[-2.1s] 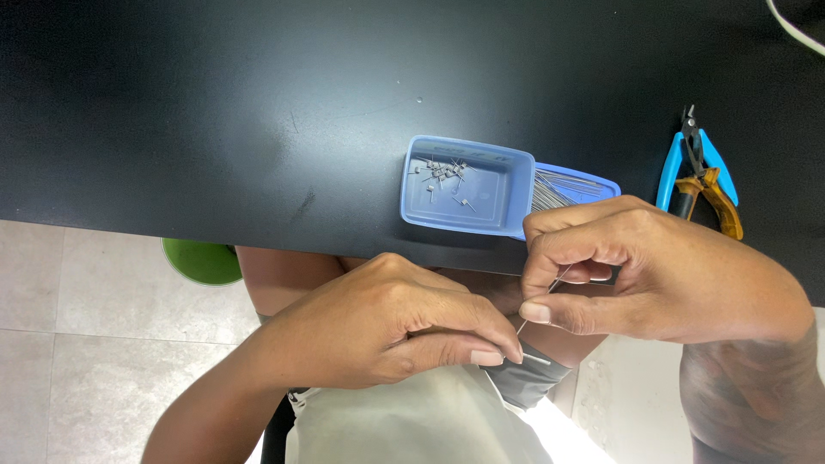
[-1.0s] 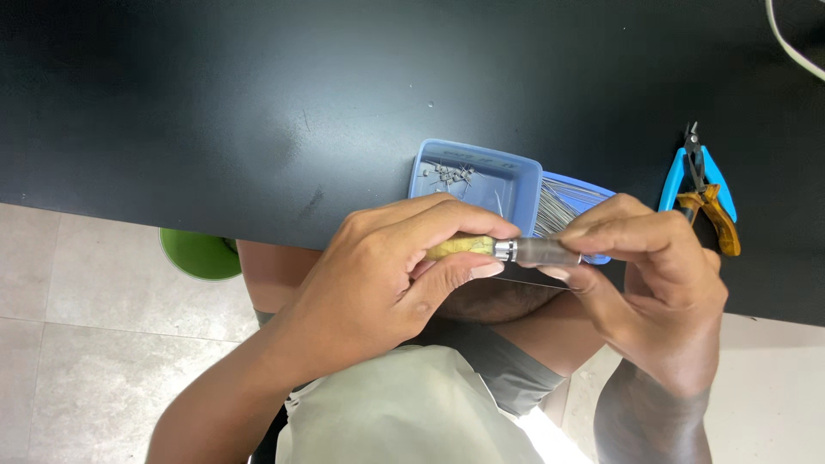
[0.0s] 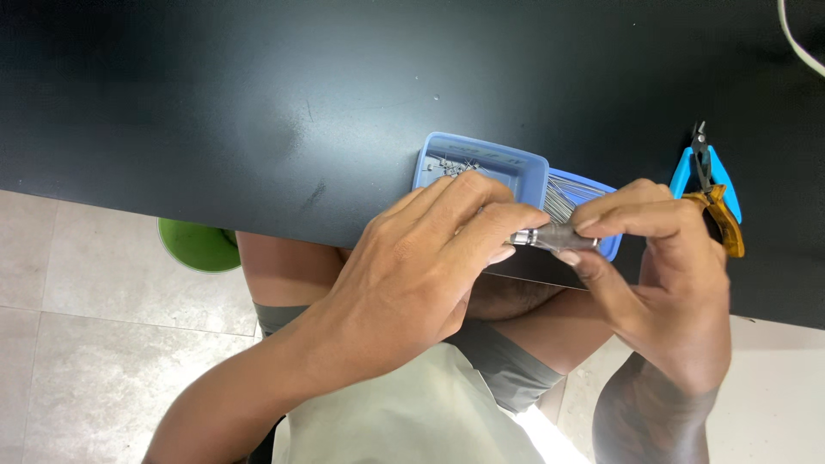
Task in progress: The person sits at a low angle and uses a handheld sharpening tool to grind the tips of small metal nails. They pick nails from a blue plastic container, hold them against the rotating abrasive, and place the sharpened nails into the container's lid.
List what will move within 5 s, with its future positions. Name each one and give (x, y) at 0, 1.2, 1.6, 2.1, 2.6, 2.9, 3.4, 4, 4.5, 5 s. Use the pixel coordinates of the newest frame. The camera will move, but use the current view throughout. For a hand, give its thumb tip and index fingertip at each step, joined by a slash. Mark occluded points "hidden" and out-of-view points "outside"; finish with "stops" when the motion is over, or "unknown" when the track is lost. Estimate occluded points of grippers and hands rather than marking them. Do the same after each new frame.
yellow-handled tool with thin metal shaft: (503, 237) (487, 234) (496, 239) (453, 210) (427, 219) (473, 289) (491, 327) (483, 335) (484, 333) (468, 247)
dark cylindrical winding tool: (565, 237) (566, 243) (567, 243) (615, 218) hidden hidden hidden hidden hidden (583, 251)
thin metal wire pin: hidden hidden hidden hidden hidden hidden (565, 331) (539, 320) (544, 312) (500, 184)
left hand: (484, 235)/(531, 224) (472, 236)/(540, 229) (498, 240)/(514, 236) (477, 169)/(430, 184) (448, 178)/(411, 197) (487, 277)/(472, 267) (514, 327)/(527, 327) (511, 344)/(513, 338) (512, 347)/(533, 349) (482, 249)/(503, 244)
right hand: (562, 251)/(586, 224) (595, 237)/(576, 269) (555, 257)/(562, 241) (597, 242)/(628, 215) (580, 223)/(592, 221) (599, 225)/(608, 230) (595, 309)/(588, 313) (546, 313)/(541, 311) (554, 311)/(541, 295) (563, 272)/(595, 232)

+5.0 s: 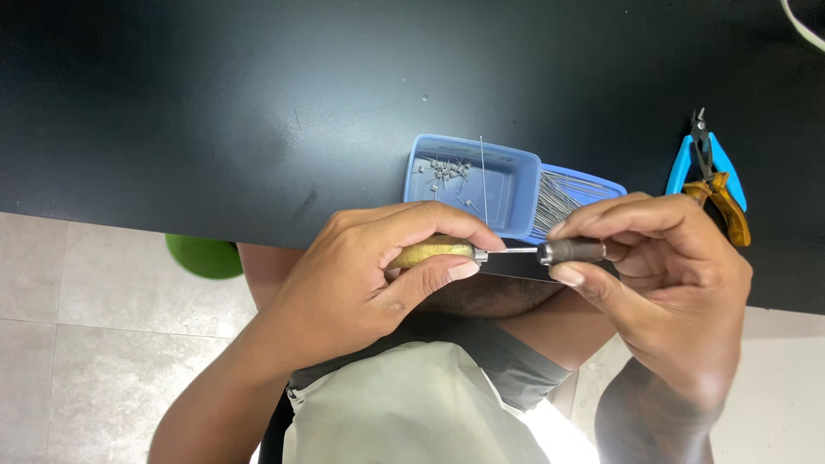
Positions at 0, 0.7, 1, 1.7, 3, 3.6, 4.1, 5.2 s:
yellow-handled tool with thin metal shaft: (454, 254) (472, 255) (483, 251) (489, 250) (487, 248) (444, 219) (393, 212) (471, 336)
dark cylindrical winding tool: (575, 251) (546, 252) (542, 247) (552, 247) (555, 244) (594, 231) hidden hidden
thin metal wire pin: (483, 188) (502, 305) (511, 249) hidden (517, 257) hidden hidden hidden
thin metal wire pin: hidden hidden hidden hidden hidden hidden (574, 239) (539, 319)
left hand: (467, 256)/(490, 249) (490, 264)/(502, 245) (474, 239)/(496, 240) (478, 241)/(510, 238) (488, 245)/(516, 232) (466, 177)/(418, 191) (407, 164)/(364, 180) (493, 338)/(504, 334)
right hand: (555, 274)/(586, 232) (557, 271)/(574, 238) (558, 262)/(570, 243) (576, 252)/(573, 244) (529, 258)/(555, 224) (572, 258)/(614, 233) (569, 230)/(591, 221) (552, 310)/(547, 313)

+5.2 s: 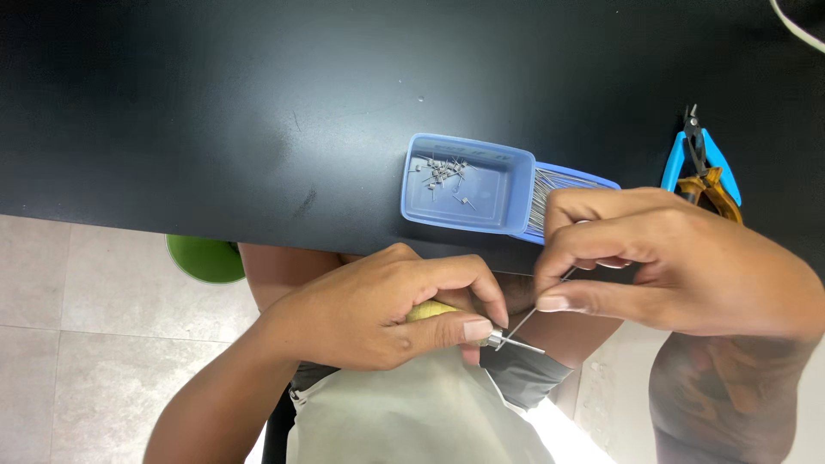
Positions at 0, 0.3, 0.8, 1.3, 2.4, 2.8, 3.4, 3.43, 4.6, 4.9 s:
yellow-handled tool with thin metal shaft: (467, 326) (462, 330) (459, 332) (461, 342) (449, 246) (470, 249) (466, 244) (467, 241) (474, 241) (465, 237)
dark cylindrical winding tool: hidden hidden hidden hidden (524, 246) (543, 243) stops
thin metal wire pin: (534, 309) (521, 314) (515, 316) (523, 305) (474, 204) (516, 297) (516, 285) (516, 281) (512, 259) (511, 253)
left hand: (488, 327)/(500, 325) (484, 332)/(491, 327) (484, 335)/(487, 330) (481, 354)/(509, 355) (464, 255)/(487, 234) (485, 251)/(491, 240) (457, 232)/(511, 231) (460, 233)/(510, 229) (480, 244)/(498, 234) (464, 235)/(518, 224)
right hand: (546, 301)/(541, 304) (525, 312)/(520, 310) (517, 313)/(520, 315) (521, 310)/(519, 309) (522, 270)/(563, 243) (553, 251)/(559, 238) (574, 240)/(567, 266) (569, 246)/(568, 259) (561, 243)/(569, 230) (557, 263)/(553, 210)

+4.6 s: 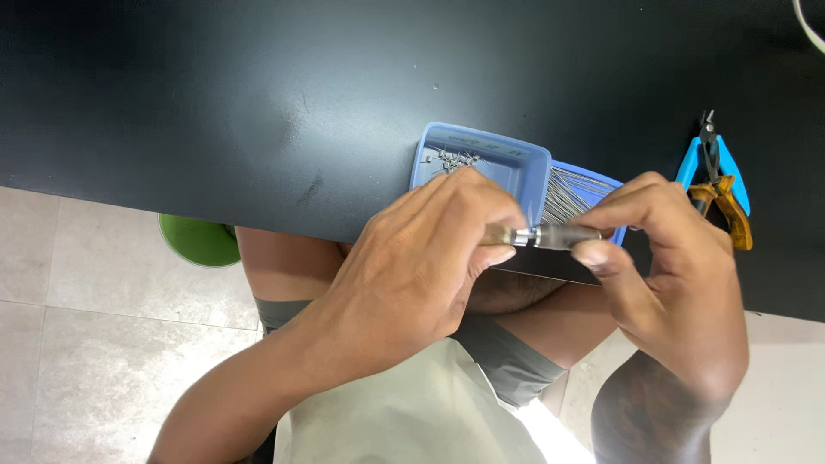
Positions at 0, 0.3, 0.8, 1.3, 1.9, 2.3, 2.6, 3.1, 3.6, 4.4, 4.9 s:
yellow-handled tool with thin metal shaft: (495, 236) (484, 231) (492, 226) (385, 165) (464, 278) (480, 314) (493, 306) (489, 330) (493, 348) (474, 252) (480, 250)
dark cylindrical winding tool: (567, 237) (567, 237) (566, 243) hidden hidden hidden (682, 225) hidden hidden (592, 244) (557, 254)
thin metal wire pin: hidden hidden hidden hidden hidden (578, 194) (569, 229) (548, 318) (560, 308) (505, 184) (506, 209)
left hand: (501, 239)/(521, 230) (482, 229)/(542, 220) (515, 237)/(477, 208) (427, 134)/(374, 147) (484, 255)/(460, 253) (497, 303)/(487, 302) (501, 326)/(521, 305) (517, 337)/(524, 330) (519, 361)/(542, 356) (490, 259)/(508, 246) (496, 259)/(517, 237)
right hand: (580, 242)/(587, 229) (578, 263)/(573, 208) (569, 248)/(553, 251) (611, 206)/(599, 197) (587, 216)/(597, 215) (599, 213)/(606, 220) (614, 241)/(621, 248) (553, 317)/(548, 317) (554, 321)/(555, 323) (573, 262)/(628, 236) (565, 258)/(597, 252)

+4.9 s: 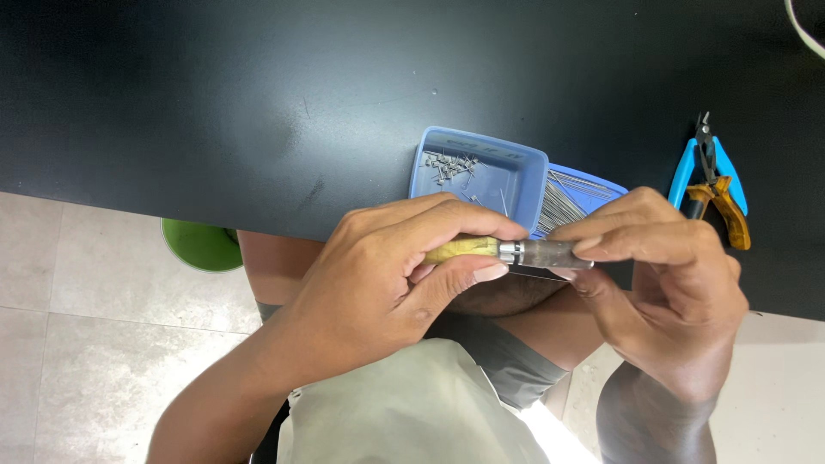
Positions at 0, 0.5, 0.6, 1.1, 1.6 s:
yellow-handled tool with thin metal shaft: (480, 250) (503, 251) (509, 250) (496, 242) (492, 238)
dark cylindrical winding tool: (556, 254) (570, 249) (570, 248) (569, 249) (568, 242)
thin metal wire pin: (504, 210) (535, 304) (535, 302) (533, 289) (525, 266)
left hand: (495, 259)/(515, 237) (517, 250)/(524, 241) (518, 241)/(526, 242) (490, 232)/(545, 227) (483, 234)/(544, 228)
right hand: (563, 258)/(594, 252) (575, 270)/(586, 236) (587, 260)/(582, 249) (596, 249)/(585, 260) (586, 259)/(575, 248)

